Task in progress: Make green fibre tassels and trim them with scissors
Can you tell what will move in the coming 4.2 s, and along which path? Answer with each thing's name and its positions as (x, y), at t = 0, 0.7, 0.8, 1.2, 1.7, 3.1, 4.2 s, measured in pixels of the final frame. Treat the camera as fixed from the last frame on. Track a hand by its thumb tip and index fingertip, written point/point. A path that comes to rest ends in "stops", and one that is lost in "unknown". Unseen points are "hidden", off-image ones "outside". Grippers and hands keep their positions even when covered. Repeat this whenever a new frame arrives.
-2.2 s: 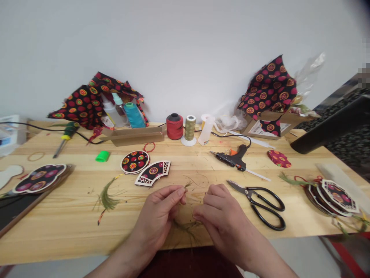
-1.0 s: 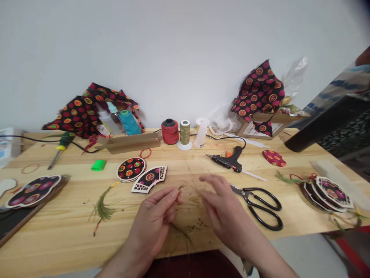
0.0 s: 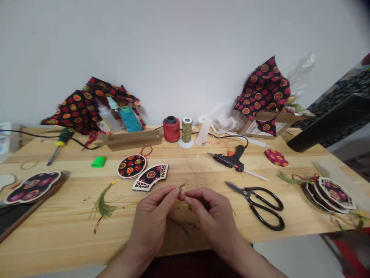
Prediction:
green fibre tassel: (180, 193) (183, 196) (184, 196) (183, 197) (187, 205) (185, 199) (188, 209)
left hand: (178, 190)/(181, 189) (181, 195)/(185, 199) (181, 196)/(184, 198) (181, 196)/(184, 199) (188, 204)/(193, 211) (183, 199)/(186, 204) (188, 205)/(193, 212)
right hand: (186, 199)/(181, 198) (191, 201)/(184, 204) (191, 202)/(184, 204) (193, 206)/(186, 210) (195, 213)/(191, 214) (191, 205)/(185, 208) (199, 212)/(193, 216)

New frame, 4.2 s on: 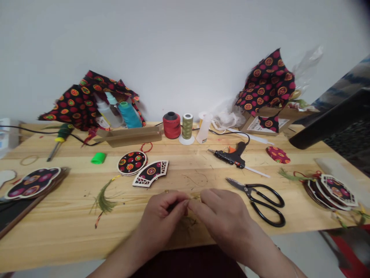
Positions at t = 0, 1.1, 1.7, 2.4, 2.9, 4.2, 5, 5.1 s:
green fibre tassel: (188, 205) (187, 199) (186, 204) (189, 215) (189, 204) (190, 195) (193, 201) (193, 201)
left hand: (188, 201)/(194, 208) (183, 196)/(186, 203) (182, 198)/(187, 200) (192, 206)/(201, 212) (189, 202)/(191, 208) (186, 190)/(191, 187) (192, 201)/(188, 208) (191, 202)/(189, 207)
right hand: (200, 208)/(194, 212) (195, 199)/(188, 201) (192, 206)/(187, 211) (202, 206)/(195, 210) (194, 197)/(189, 201) (194, 196)/(189, 201) (196, 198)/(193, 207) (197, 197)/(194, 208)

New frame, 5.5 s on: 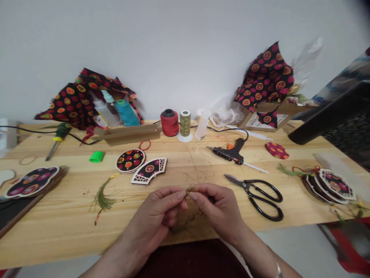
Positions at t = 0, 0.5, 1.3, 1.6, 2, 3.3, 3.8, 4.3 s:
green fibre tassel: (188, 195) (186, 192) (186, 197) (184, 193) (176, 189) hidden hidden (154, 185)
left hand: (187, 193)/(186, 199) (185, 192)/(187, 195) (184, 194)/(188, 198) (181, 191)/(185, 195) (177, 180)/(176, 186) unknown
right hand: (192, 195)/(186, 195) (191, 199)/(183, 204) (191, 202)/(179, 209) (191, 201)/(186, 209) (190, 205)/(183, 210) (181, 78)/(180, 87) unknown

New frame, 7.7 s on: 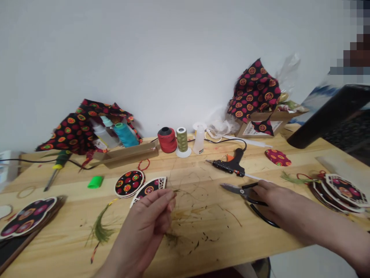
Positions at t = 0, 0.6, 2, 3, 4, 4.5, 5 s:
green fibre tassel: (171, 220) (158, 222) (165, 187) (165, 182) (173, 185) (182, 177) (180, 173)
black scissors: (250, 196) (257, 190) stops
left hand: (175, 192)/(173, 199) (163, 183)/(160, 194) (168, 156)/(169, 166) (168, 159)/(166, 168) (178, 168)/(177, 172) (182, 173)/(180, 180) (180, 168)/(177, 175)
right hand: (261, 203)/(253, 200) (192, 175)/(189, 179) (171, 177)/(170, 188) (173, 191)/(173, 195) (178, 202)/(182, 201) (184, 170)/(187, 173) (183, 172)/(184, 177)

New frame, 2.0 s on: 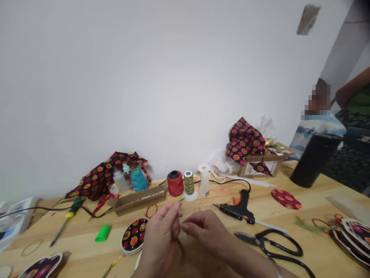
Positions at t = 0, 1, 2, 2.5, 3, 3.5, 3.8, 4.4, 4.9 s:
green fibre tassel: (179, 236) (178, 230) (185, 234) (194, 224) (191, 220) (191, 221) stops
left hand: (182, 201)/(182, 211) (180, 204)/(178, 213) (189, 214)/(188, 218) (194, 219)/(192, 227) (191, 214)/(188, 222) (191, 213)/(189, 221) (192, 214)/(191, 219) (193, 216)/(191, 224) (194, 216)/(192, 224)
right hand: (183, 224)/(182, 237) (185, 242)/(185, 247) (191, 254)/(195, 253) (195, 216)/(198, 219) (194, 218)/(195, 225) (193, 220)/(193, 225) (192, 224)/(193, 230) (193, 220)/(197, 230) (194, 223)/(198, 233)

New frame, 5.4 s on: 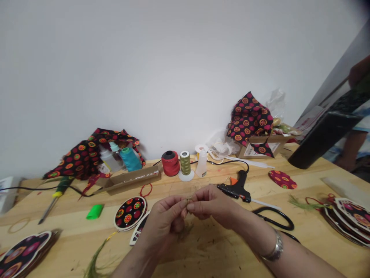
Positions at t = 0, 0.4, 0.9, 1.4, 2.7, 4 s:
green fibre tassel: (187, 207) (176, 211) (179, 213) (180, 216) (181, 213) (185, 207)
left hand: (189, 200)/(186, 211) (176, 191)/(173, 201) (183, 199)/(177, 211) (183, 195)/(180, 206) (182, 195)/(183, 201) (183, 203)/(187, 201)
right hand: (188, 209)/(191, 217) (193, 189)/(190, 192) (189, 213)/(183, 218) (184, 210)/(181, 214) (184, 209)/(188, 217) (186, 205)/(186, 209)

